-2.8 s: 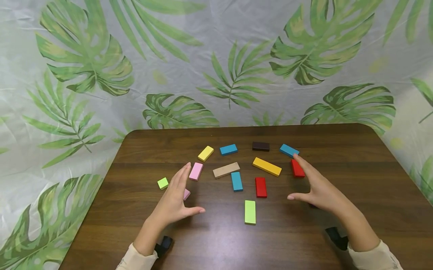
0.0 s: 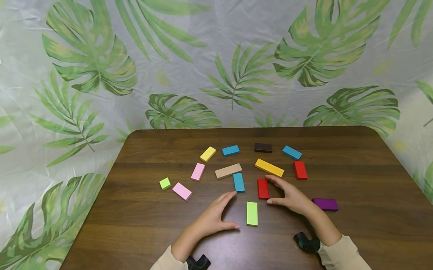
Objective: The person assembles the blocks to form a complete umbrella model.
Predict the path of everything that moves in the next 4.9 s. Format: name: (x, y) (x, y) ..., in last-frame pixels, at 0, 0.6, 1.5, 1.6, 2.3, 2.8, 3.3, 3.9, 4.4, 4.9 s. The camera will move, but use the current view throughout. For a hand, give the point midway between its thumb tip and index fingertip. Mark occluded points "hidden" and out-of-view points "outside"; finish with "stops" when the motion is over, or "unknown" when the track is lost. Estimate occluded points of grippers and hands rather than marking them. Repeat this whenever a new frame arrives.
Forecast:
red block: (263, 188) (263, 188) (260, 189) (259, 189) (255, 192) (254, 193) (254, 193) (253, 195) stops
left hand: (241, 207) (249, 209) (252, 212) (253, 212) (254, 214) stops
right hand: (269, 187) (268, 187) (265, 187) (264, 188) (260, 191) (258, 192) (258, 191) (257, 193) (256, 196) (255, 197)

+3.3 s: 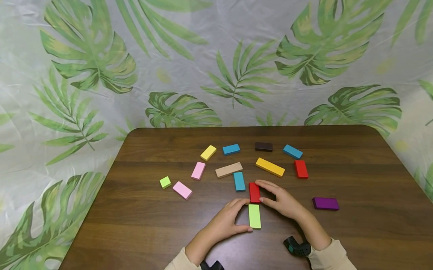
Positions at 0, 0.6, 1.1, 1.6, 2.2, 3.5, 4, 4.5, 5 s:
left hand: (254, 213) (254, 212) (255, 214) (255, 215) (256, 216) (255, 216) (246, 197) (240, 189) (239, 183)

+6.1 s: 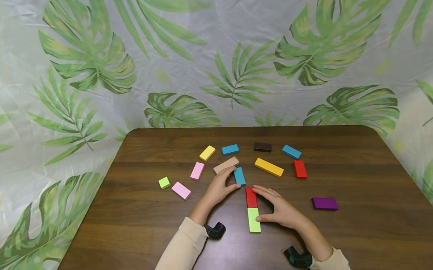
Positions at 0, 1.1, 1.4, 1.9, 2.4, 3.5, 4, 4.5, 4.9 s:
blue block: (239, 176) (248, 177) (248, 178) (249, 178) (249, 179) hidden (250, 180) stops
left hand: (241, 175) (248, 175) (248, 175) (249, 176) (251, 182) unknown

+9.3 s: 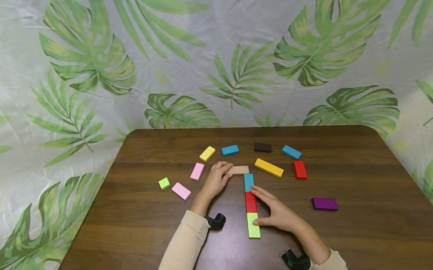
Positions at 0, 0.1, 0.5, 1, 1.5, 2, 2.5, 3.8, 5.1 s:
left hand: (236, 169) (235, 169) (235, 168) (244, 171) (248, 177) (249, 182) stops

